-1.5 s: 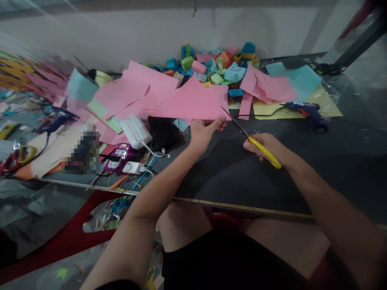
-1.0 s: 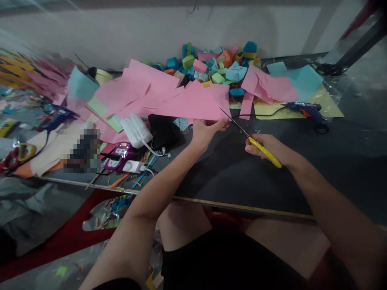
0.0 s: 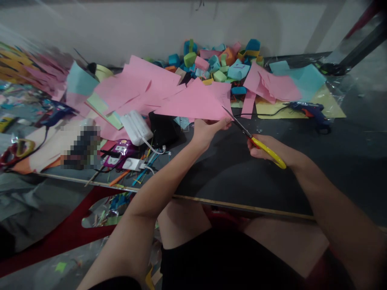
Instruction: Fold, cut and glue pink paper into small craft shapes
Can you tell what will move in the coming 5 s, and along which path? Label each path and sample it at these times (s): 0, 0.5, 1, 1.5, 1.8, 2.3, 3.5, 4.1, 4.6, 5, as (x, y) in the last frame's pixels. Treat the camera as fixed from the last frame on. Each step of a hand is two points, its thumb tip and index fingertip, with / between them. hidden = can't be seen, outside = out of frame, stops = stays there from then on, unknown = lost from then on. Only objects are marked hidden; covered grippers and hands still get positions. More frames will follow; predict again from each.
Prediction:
left hand: (230, 116)/(226, 118) (232, 116)/(224, 118) (231, 116)/(226, 119) (232, 116)/(226, 119) (232, 116)/(226, 119) (231, 115)/(225, 118) (232, 114)/(226, 118) (225, 108)/(225, 117) stops
right hand: (246, 153)/(251, 150) (247, 151)/(251, 150) (244, 151)/(255, 149) (242, 151)/(255, 148) (240, 151)/(255, 148) (241, 150)/(255, 150) (241, 144)/(256, 150) stops

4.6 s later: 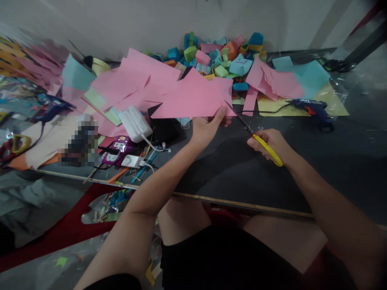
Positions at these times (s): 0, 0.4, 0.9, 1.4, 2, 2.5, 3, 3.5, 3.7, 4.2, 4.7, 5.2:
folded pink paper triangle: (193, 97) (193, 97) (194, 93) (195, 92) (203, 97) (201, 97) (207, 101) stops
left hand: (229, 103)/(227, 114) (226, 105)/(226, 113) (223, 101)/(222, 110) (223, 99)/(221, 109) (231, 106)/(229, 116) (226, 103)/(225, 114) (236, 110)/(231, 121) stops
right hand: (241, 141)/(258, 148) (240, 140)/(257, 149) (240, 139)/(255, 148) (239, 142)/(254, 147) (241, 145)/(248, 146) (240, 145)/(250, 146) (242, 143)/(253, 146) (243, 143)/(253, 147) (242, 142)/(253, 147) (244, 141)/(260, 147) (240, 140)/(257, 148) (239, 138)/(254, 148)

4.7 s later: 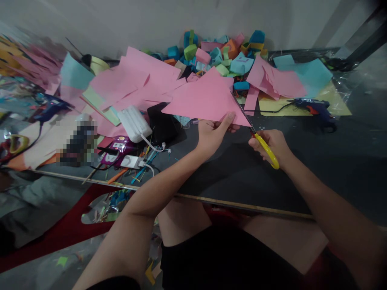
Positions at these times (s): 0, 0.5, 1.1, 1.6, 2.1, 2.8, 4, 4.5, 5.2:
folded pink paper triangle: (207, 100) (208, 99) (210, 95) (215, 100) (217, 104) (216, 103) (219, 105) (224, 109) (223, 105)
left hand: (237, 110)/(232, 119) (237, 109)/(233, 119) (220, 99)/(221, 110) (229, 108)/(228, 119) (235, 111)/(230, 123) (235, 111)/(231, 123) (234, 113)/(232, 126) (240, 118)/(236, 131) (239, 115)/(233, 129)
right hand: (242, 140)/(258, 149) (240, 139)/(256, 149) (240, 138)/(254, 148) (241, 142)/(251, 147) (243, 139)/(252, 146) (241, 137)/(250, 148) (241, 144)/(249, 148) unknown

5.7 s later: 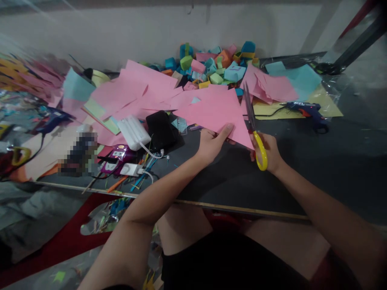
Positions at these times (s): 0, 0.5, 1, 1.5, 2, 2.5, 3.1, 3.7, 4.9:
folded pink paper triangle: (220, 114) (216, 110) (217, 115) (223, 113) (226, 118) (224, 115) (216, 112) (216, 111) (203, 98)
yellow and red handled scissors: (255, 130) (270, 129) (277, 124) (267, 130) (270, 130) (278, 123) (265, 126) (252, 119) (253, 127)
left hand: (235, 122)/(229, 135) (230, 119)/(227, 131) (220, 116)/(220, 119) (218, 121)/(207, 103) (238, 130)/(235, 136) (225, 117)/(228, 128) (233, 129)/(230, 133) (234, 126)/(230, 130) (234, 111)/(230, 117)
right hand: (241, 139)/(250, 145) (248, 139)/(250, 146) (253, 127)/(255, 135) (237, 140)/(244, 138) (240, 140)/(246, 137) (247, 132)/(253, 130) (237, 134)/(242, 132) (232, 126)/(241, 134) (242, 135)/(251, 141)

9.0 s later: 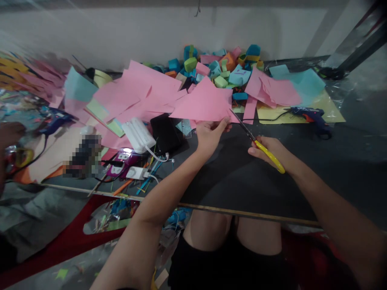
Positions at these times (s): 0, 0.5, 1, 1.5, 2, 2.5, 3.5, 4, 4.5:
folded pink paper triangle: (204, 103) (205, 104) (203, 103) (205, 104) (205, 104) (206, 105) (213, 110) stops
left hand: (232, 114)/(229, 123) (231, 113)/(228, 121) (230, 113)/(228, 121) (230, 112)/(228, 120) (230, 112)/(228, 120) (224, 108)/(224, 117) (235, 115)/(233, 125) stops

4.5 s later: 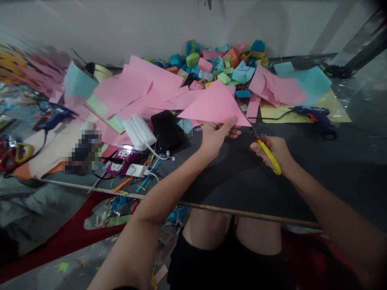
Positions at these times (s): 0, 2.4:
left hand: (238, 114)/(236, 124) (229, 110)/(229, 127)

